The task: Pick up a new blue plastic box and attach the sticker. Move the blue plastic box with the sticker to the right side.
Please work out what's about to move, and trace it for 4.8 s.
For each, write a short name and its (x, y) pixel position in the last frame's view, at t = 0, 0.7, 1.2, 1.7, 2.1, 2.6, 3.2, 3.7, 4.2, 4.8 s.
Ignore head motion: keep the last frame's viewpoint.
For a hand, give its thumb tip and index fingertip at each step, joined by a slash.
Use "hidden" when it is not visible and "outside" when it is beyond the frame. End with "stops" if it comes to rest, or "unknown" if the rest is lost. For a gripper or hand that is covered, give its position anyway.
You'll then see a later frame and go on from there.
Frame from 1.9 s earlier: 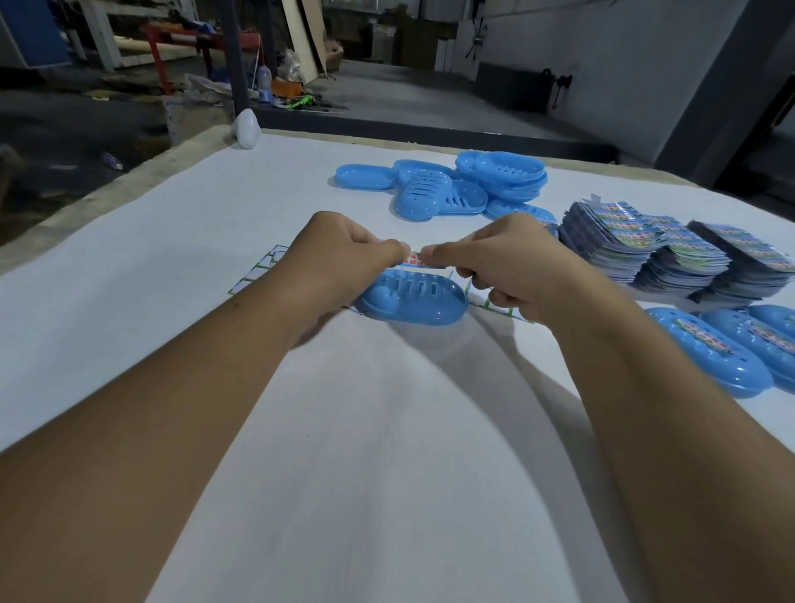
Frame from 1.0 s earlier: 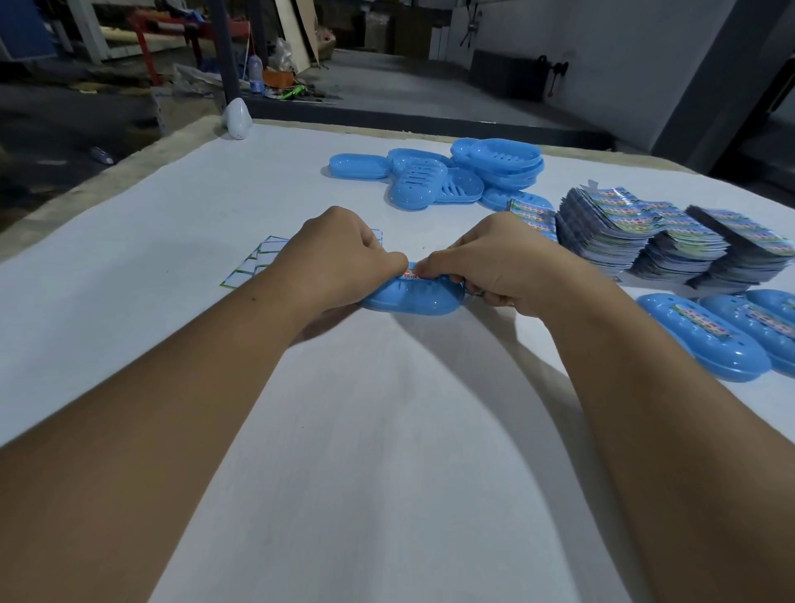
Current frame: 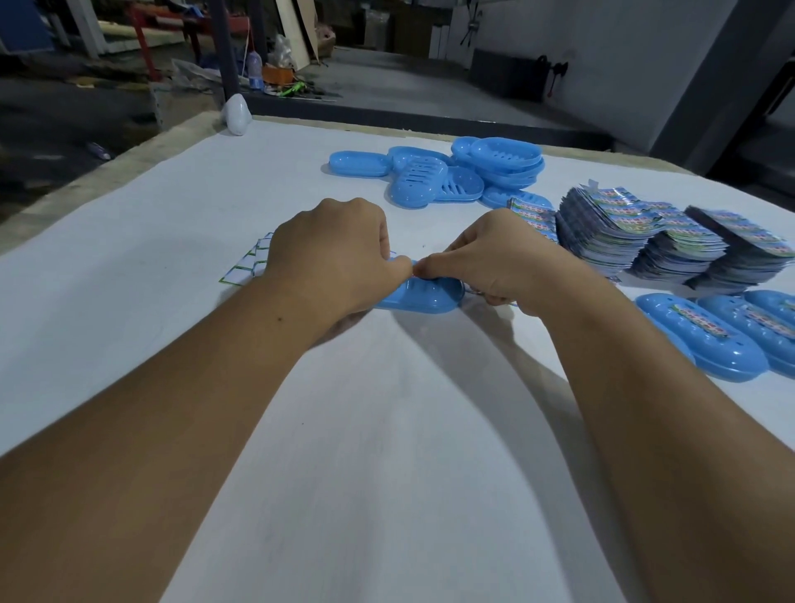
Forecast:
blue plastic soap box: (415, 291) (404, 281) (525, 300) (601, 335) (657, 333) (656, 313) stops
empty white sticker backing sheet: (490, 284) (490, 284) (490, 284) (490, 284) (490, 284) (489, 280) (413, 270) (362, 278) (361, 286) (361, 286)
small colorful sticker: (414, 269) (412, 269) (519, 289) (565, 300) (601, 309) (645, 321) stops
left hand: (409, 251)/(376, 251) (382, 204)/(358, 227) (392, 214)/(363, 233) (353, 218)/(332, 227) (346, 219)/(327, 229) (381, 228)/(364, 248) (346, 223)/(348, 233) (347, 229)/(357, 222) (374, 245)/(358, 221) (365, 233)/(351, 183)
right hand: (416, 267)/(455, 277) (385, 307)/(389, 240) (470, 297)/(514, 274) (527, 320)/(564, 299) (587, 312)/(611, 287) (507, 283)/(527, 287) (416, 274)/(454, 285) (375, 238)/(369, 234) (403, 167)/(446, 172) (426, 179)/(421, 163)

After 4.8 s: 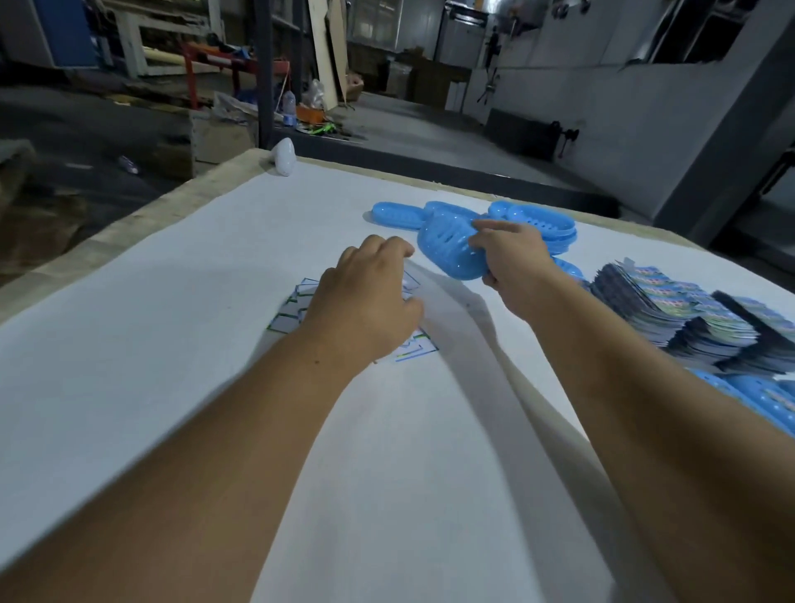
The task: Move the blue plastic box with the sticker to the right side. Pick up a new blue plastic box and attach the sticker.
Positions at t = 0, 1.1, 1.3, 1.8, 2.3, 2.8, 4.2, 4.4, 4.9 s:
blue plastic soap box: (455, 246) (455, 339) (454, 339) (455, 341) (457, 340) (450, 342) stops
sheet of colorful stickers: (569, 290) (569, 290) (569, 290) (556, 286) (555, 284) (450, 275) (449, 296) (445, 294) (441, 297)
left hand: (420, 292)/(409, 244) (460, 350)/(453, 310) (459, 350)/(452, 308) (463, 333)/(453, 300) (464, 323)/(452, 297) (423, 241)/(430, 296) (423, 257)/(427, 277) (420, 256)/(425, 272) (446, 252)/(443, 261)
right hand: (472, 242)/(466, 227) (497, 297)/(485, 307) (499, 297)/(488, 303) (569, 303)/(559, 282) (580, 304)/(563, 284) (482, 264)/(474, 245) (488, 254)/(493, 243) (482, 258)/(486, 241) (472, 259)/(474, 240)

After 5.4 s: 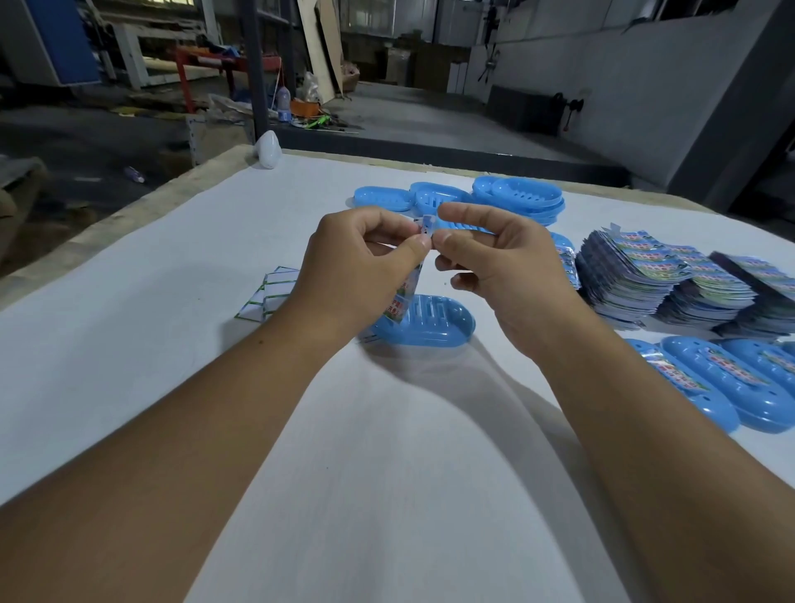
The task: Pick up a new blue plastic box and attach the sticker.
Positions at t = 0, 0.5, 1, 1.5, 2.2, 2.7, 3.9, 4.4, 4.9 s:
sheet of colorful stickers: (407, 272) (423, 245) (429, 244) (430, 240) (412, 276) (428, 291) (334, 348) stops
small colorful sticker: (424, 228) (425, 229) (427, 230) (429, 231) (391, 226) (368, 222) (443, 270) (448, 265) (425, 243)
small colorful sticker: hidden hidden hidden hidden (418, 264) (434, 278) hidden hidden hidden
left hand: (421, 233)/(419, 230) (424, 227)/(425, 235) (432, 240)/(428, 230) (435, 245)/(430, 231) (396, 218)/(394, 238) (354, 206)/(355, 226) (435, 250)/(404, 238) (432, 259)/(402, 242) (394, 213)/(395, 250)
right hand: (434, 235)/(436, 211) (428, 239)/(438, 212) (432, 234)/(441, 212) (434, 234)/(442, 212) (449, 247)/(459, 226) (468, 262)/(464, 258) (450, 265)/(452, 289) (459, 259)/(462, 272) (447, 219)/(447, 241)

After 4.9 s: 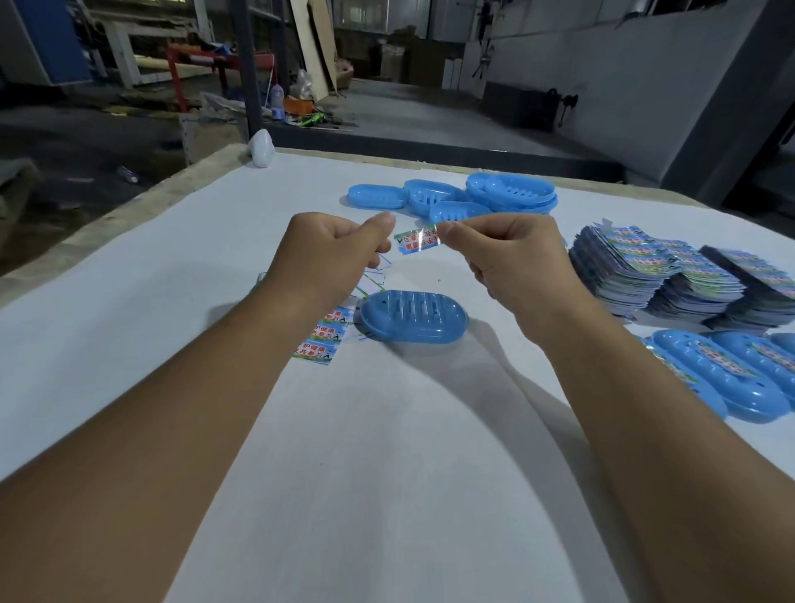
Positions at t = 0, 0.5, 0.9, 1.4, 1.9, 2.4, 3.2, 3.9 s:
blue plastic soap box: (411, 316) (411, 316) (411, 316) (411, 316) (411, 316) (411, 316) (411, 316) (482, 298)
small colorful sticker: (417, 240) (418, 249) (418, 276) (416, 298) (416, 300) (417, 301) (419, 304) (484, 294)
left hand: (386, 211)/(388, 248) (396, 245)/(390, 267) (390, 265)/(370, 288) (406, 284)/(374, 306) (408, 292)/(378, 312) (409, 293)/(380, 313) (390, 247)/(372, 273) (390, 228)/(372, 256)
right hand: (439, 216)/(439, 237) (438, 232)/(446, 257) (431, 272)/(444, 292) (415, 292)/(457, 314) (416, 298)/(460, 317) (418, 297)/(461, 315) (442, 255)/(471, 281) (452, 309)/(468, 257)

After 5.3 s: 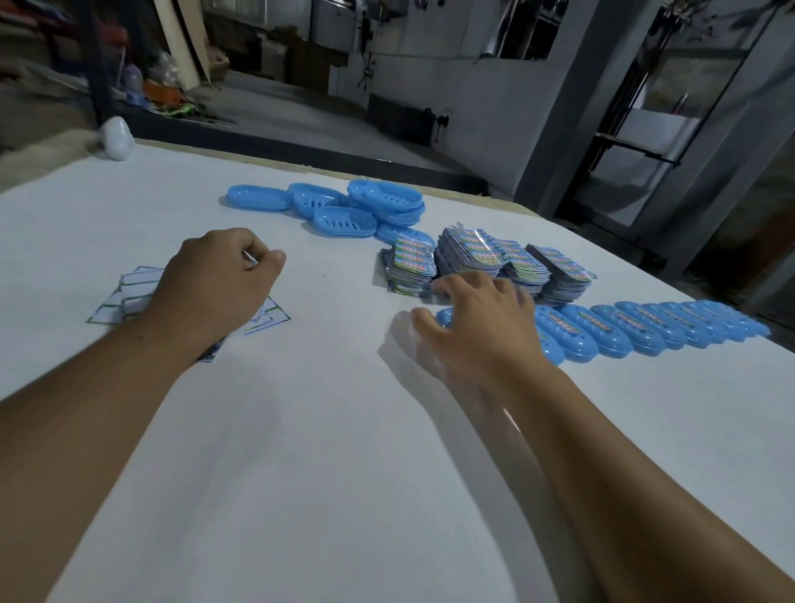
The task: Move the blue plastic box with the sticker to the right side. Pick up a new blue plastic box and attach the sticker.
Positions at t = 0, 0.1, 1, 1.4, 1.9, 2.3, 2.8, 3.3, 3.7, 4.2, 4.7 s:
blue plastic soap box: (494, 333) (477, 339) stops
blue plastic soap box: (344, 221) (344, 221) (344, 221) (341, 219) (337, 208) (293, 240) (301, 257) (311, 305) (304, 306) (304, 305) (310, 307)
sheet of colorful stickers: (211, 349) (211, 349) (205, 334) (219, 337) (219, 337) (219, 337) (216, 336) (213, 334) (210, 333) (210, 327) (274, 259)
left hand: (280, 244)/(266, 263) (274, 244)/(264, 264) (249, 293)/(211, 270) (237, 265)/(210, 253) (244, 252)/(227, 232) (302, 272)/(260, 208) (318, 286)/(287, 230) (310, 331)/(312, 259) (238, 260)/(215, 251) (224, 289)/(197, 247) (246, 213)/(230, 189)
right hand: (418, 306)/(432, 290) (389, 298)/(401, 281) (316, 278)/(318, 275) (332, 243)/(339, 224) (333, 214)/(334, 222) (337, 246)/(322, 242) (334, 246)/(321, 254) (340, 244)/(342, 249) (314, 281)/(318, 268) (316, 276)/(322, 266) (294, 249)/(307, 228)

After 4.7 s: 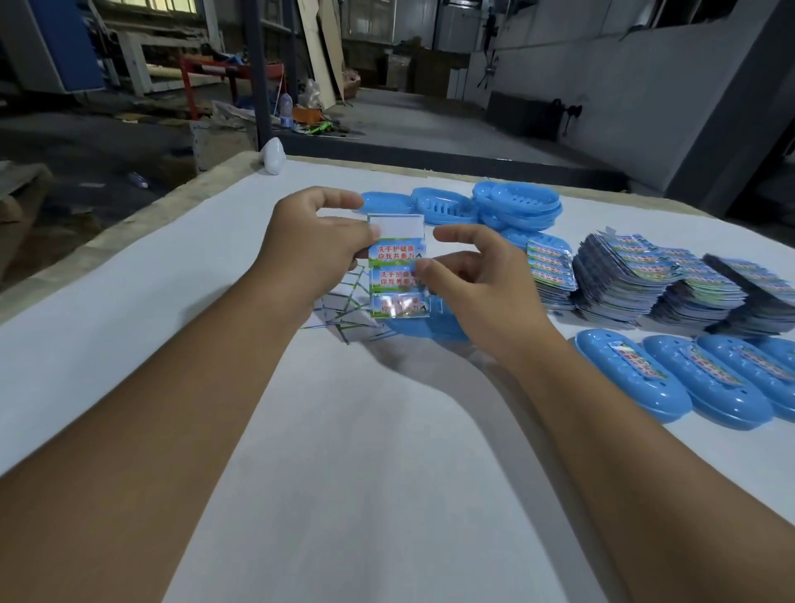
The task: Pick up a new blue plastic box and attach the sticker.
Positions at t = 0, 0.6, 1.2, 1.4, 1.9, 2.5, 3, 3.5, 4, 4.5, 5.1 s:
sheet of colorful stickers: (399, 266) (415, 265) (417, 266) (422, 267) (414, 267) (416, 274) (419, 268) (436, 274) (366, 288) (344, 325) (344, 325)
small colorful sticker: (397, 250) (415, 251) (417, 253) (422, 253) (414, 253) (422, 256) (405, 247) (402, 244) (398, 241) (394, 238) (435, 281)
left hand: (376, 221)/(363, 197) (380, 244)/(380, 213) (390, 246)/(386, 216) (398, 246)/(395, 217) (380, 244)/(382, 232) (435, 243)/(419, 266) (403, 236)/(401, 254) (370, 217)/(360, 248) (342, 183)/(342, 200) (391, 215)/(365, 222) (439, 261)/(398, 250)
right hand: (420, 257)/(434, 234) (438, 256)/(448, 238) (439, 253)/(449, 236) (439, 253)/(450, 240) (443, 251)/(453, 237) (430, 252)/(455, 242) (449, 253)/(478, 246) (457, 261)/(479, 248) (402, 265)/(410, 260) (436, 256)/(419, 261) (444, 288)/(443, 283)

